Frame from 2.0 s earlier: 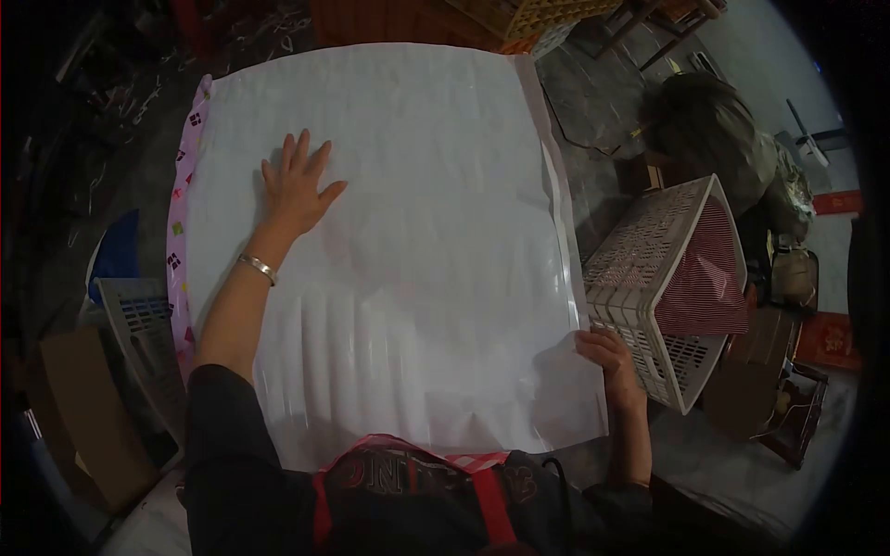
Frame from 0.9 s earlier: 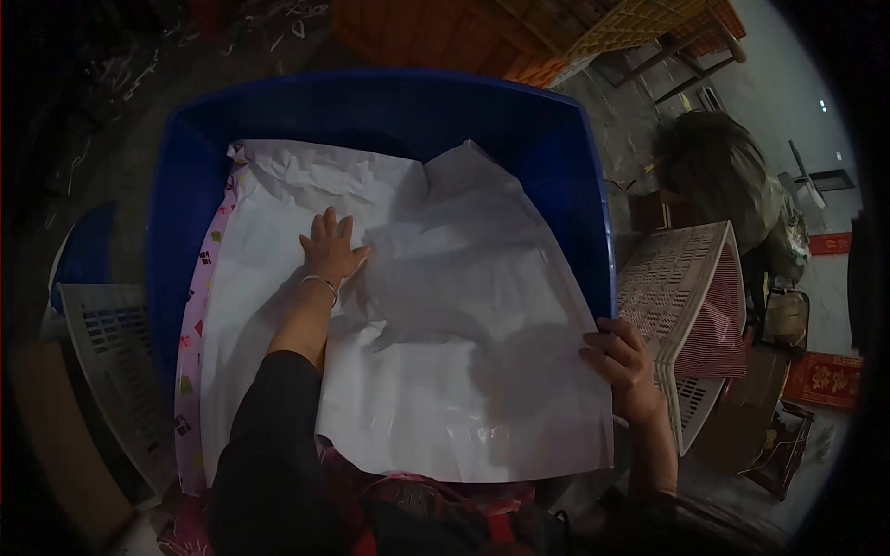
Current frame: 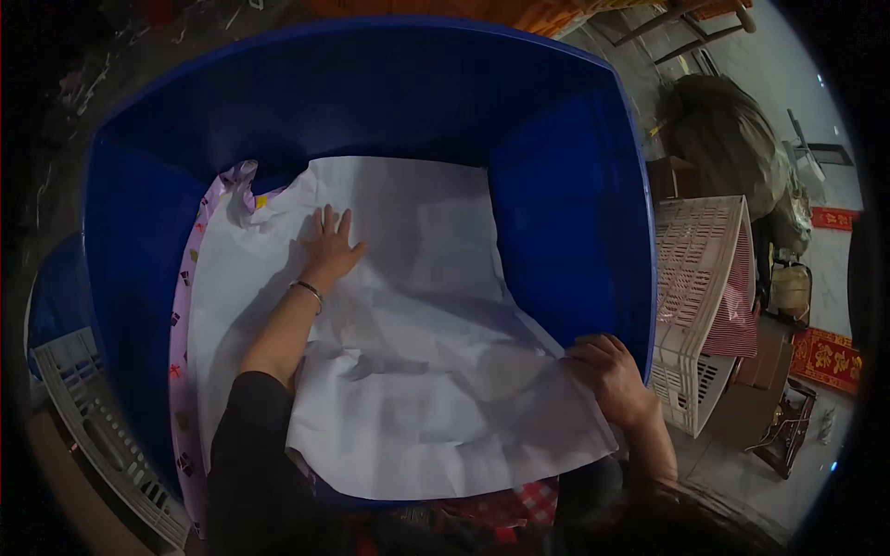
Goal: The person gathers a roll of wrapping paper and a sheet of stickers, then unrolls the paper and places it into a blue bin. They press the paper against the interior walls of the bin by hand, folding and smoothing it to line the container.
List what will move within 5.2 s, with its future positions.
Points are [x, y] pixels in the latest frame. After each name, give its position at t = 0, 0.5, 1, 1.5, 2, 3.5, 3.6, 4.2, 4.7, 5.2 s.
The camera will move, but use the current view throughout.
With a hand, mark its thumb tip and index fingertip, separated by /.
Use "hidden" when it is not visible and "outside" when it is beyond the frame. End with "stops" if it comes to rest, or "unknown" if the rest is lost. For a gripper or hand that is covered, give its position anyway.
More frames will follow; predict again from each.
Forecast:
pink gift-print wrapping paper with white back: [382, 327] [403, 311] [376, 311] [368, 309] [365, 302] [350, 320] [348, 321] [348, 311] [360, 309] [358, 300]
left hand: [361, 245]/[341, 211] [386, 236]/[360, 199] [382, 234]/[358, 199] unknown
right hand: [578, 382]/[566, 362] [591, 369]/[578, 350] [530, 219]/[517, 205] [456, 191]/[458, 178] [474, 179]/[477, 176] [444, 200]/[460, 173] [444, 202]/[461, 175] [451, 199]/[466, 172] [454, 199]/[471, 173] [459, 202]/[472, 175]

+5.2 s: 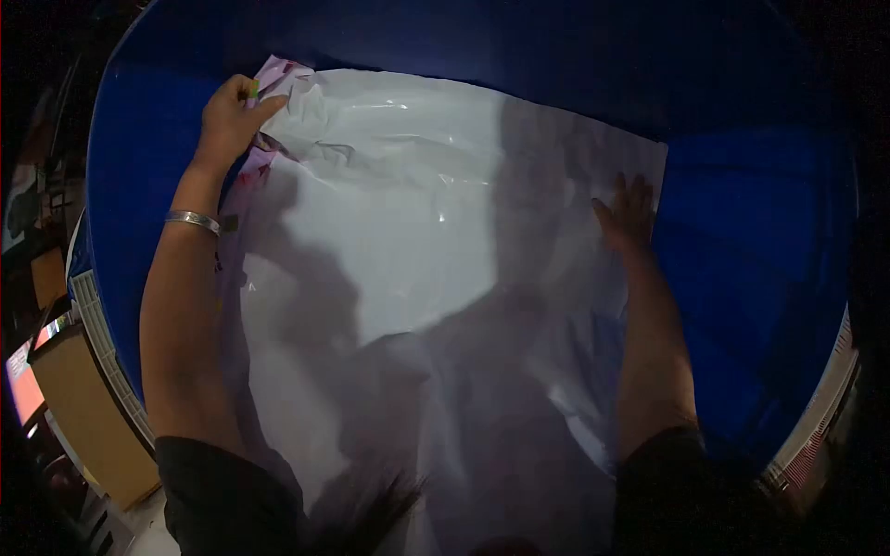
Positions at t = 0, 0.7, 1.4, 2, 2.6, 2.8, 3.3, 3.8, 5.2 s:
pink gift-print wrapping paper with white back: [431, 299] [425, 305] [408, 289] [406, 284] [405, 279] [403, 282] [409, 275] [410, 270] [456, 289]
left hand: [290, 103]/[262, 97] [221, 104]/[193, 101] [205, 259]/[200, 251] [174, 296]/[193, 281] [229, 305]/[222, 292] [240, 322]/[211, 290] [194, 328]/[204, 324] [183, 271]/[166, 258] [449, 184]/[433, 150]
right hand: [596, 203]/[620, 173] [610, 209]/[634, 183] [588, 207]/[613, 185] [577, 213]/[602, 191] [577, 210]/[601, 190] [578, 210]/[600, 189] [580, 208]/[602, 188] [581, 211]/[603, 190] [602, 208]/[622, 185]

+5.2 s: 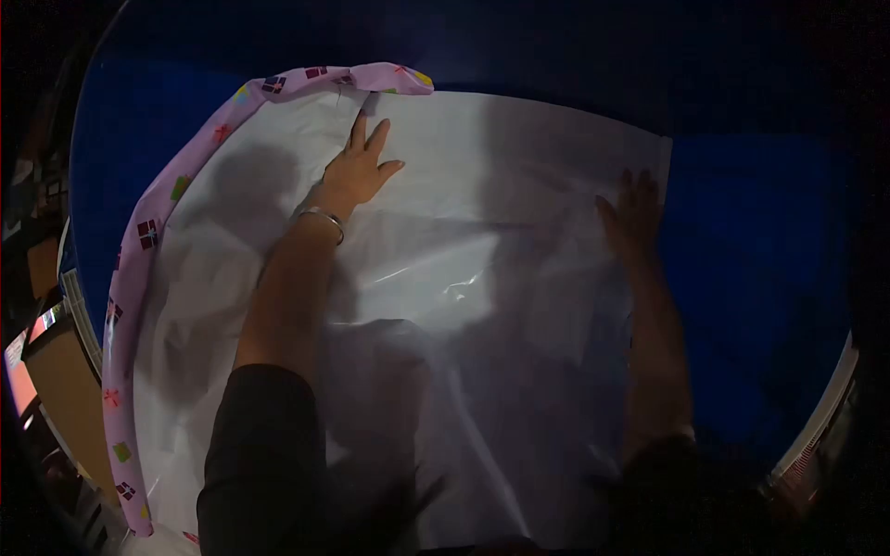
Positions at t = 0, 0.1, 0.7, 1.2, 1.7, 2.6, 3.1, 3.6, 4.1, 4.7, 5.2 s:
pink gift-print wrapping paper with white back: [403, 299] [401, 300] [405, 298] [415, 304] [422, 295] [398, 229] [390, 253] [399, 251] [391, 257] [393, 239] [396, 248]
left hand: [398, 164]/[380, 122] [399, 160]/[384, 119] [449, 225]/[450, 183] [436, 244]/[437, 190] [435, 243]/[438, 189] [423, 286]/[438, 266] [462, 312]/[485, 299] [533, 318]/[543, 308] [570, 327]/[576, 323] [441, 305]/[440, 305] [422, 296]/[415, 294]
right hand: [601, 200]/[628, 171] [599, 203]/[626, 173] [590, 203]/[619, 173] [559, 242]/[566, 199] [580, 291]/[576, 245] [551, 264]/[540, 214] [556, 272]/[546, 216] [557, 251]/[540, 213] [557, 246]/[542, 208] stops

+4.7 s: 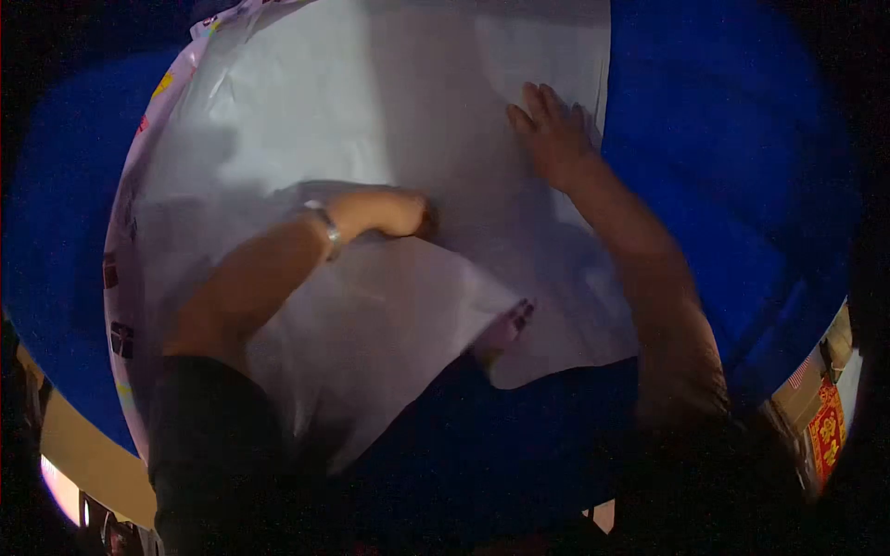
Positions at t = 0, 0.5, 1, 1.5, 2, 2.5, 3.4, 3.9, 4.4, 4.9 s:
pink gift-print wrapping paper with white back: [355, 174] [361, 184] [354, 176] [324, 173] [306, 181] [295, 186] [318, 144] [300, 150] [315, 144] [328, 134]
left hand: [425, 232]/[423, 231] [403, 230]/[394, 227] [341, 476]/[327, 387] [150, 316]/[152, 312] [141, 220]/[144, 198] [390, 429]/[401, 394] [412, 247]/[432, 238] [412, 251]/[443, 246] [413, 248]/[444, 239] [416, 236]/[446, 221]
right hand: [538, 144]/[513, 109] [538, 143]/[518, 104] [536, 155]/[516, 90] [533, 162]/[511, 96] [507, 182]/[486, 123] [521, 176]/[500, 106] [500, 158]/[493, 107] [487, 168]/[485, 129] [437, 286]/[439, 277] [453, 257]/[435, 249]

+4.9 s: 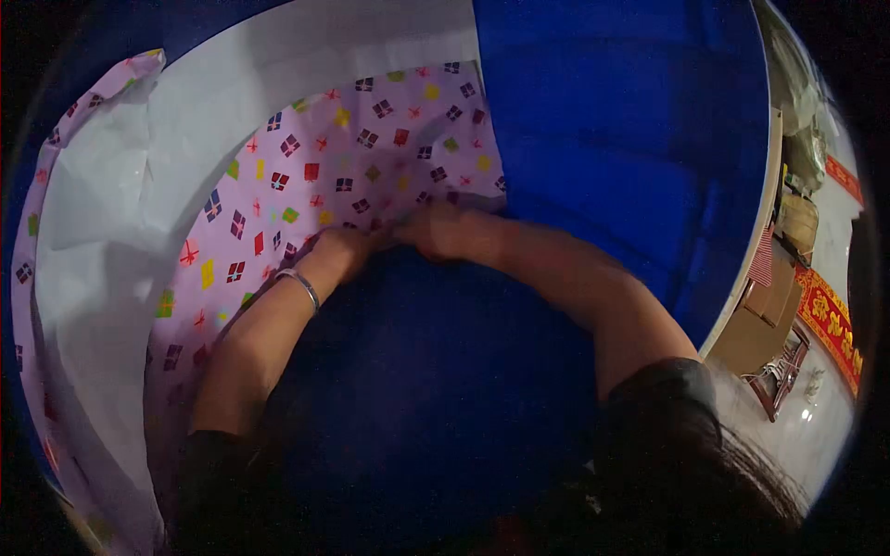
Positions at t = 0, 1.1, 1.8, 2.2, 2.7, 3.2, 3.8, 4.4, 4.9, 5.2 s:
pink gift-print wrapping paper with white back: [264, 160] [254, 163] [261, 163] [257, 163] [255, 165] [236, 232] [240, 234] [205, 229] [170, 329] [159, 338]
left hand: [366, 242]/[390, 218] [356, 234]/[362, 192] [354, 237]/[365, 191] unknown
right hand: [407, 240]/[388, 239] [440, 201]/[439, 198] [463, 63]/[461, 58] [437, 74]/[429, 55] [420, 115]/[440, 62] [368, 202]/[348, 153] [376, 201]/[351, 160] [369, 214]/[347, 162] [370, 214]/[346, 176] [370, 221]/[342, 175]

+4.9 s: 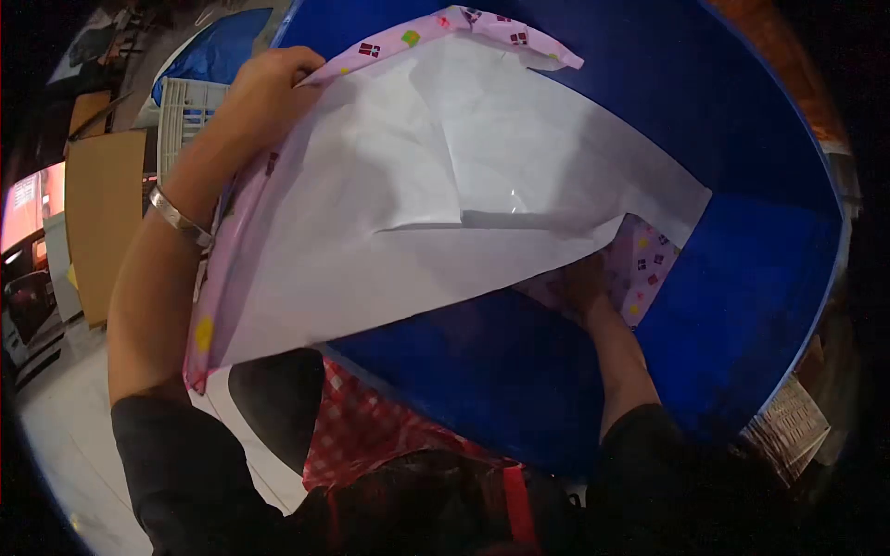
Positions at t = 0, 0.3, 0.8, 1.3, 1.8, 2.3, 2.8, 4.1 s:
pink gift-print wrapping paper with white back: [431, 202] [423, 197] [496, 181] [475, 176] [456, 174] [450, 175] [459, 175] [477, 198]
left hand: [305, 87]/[312, 62] [287, 96]/[294, 100] [463, 69]/[471, 31] [394, 3]/outside outside outside outside [751, 77]/[738, 63]

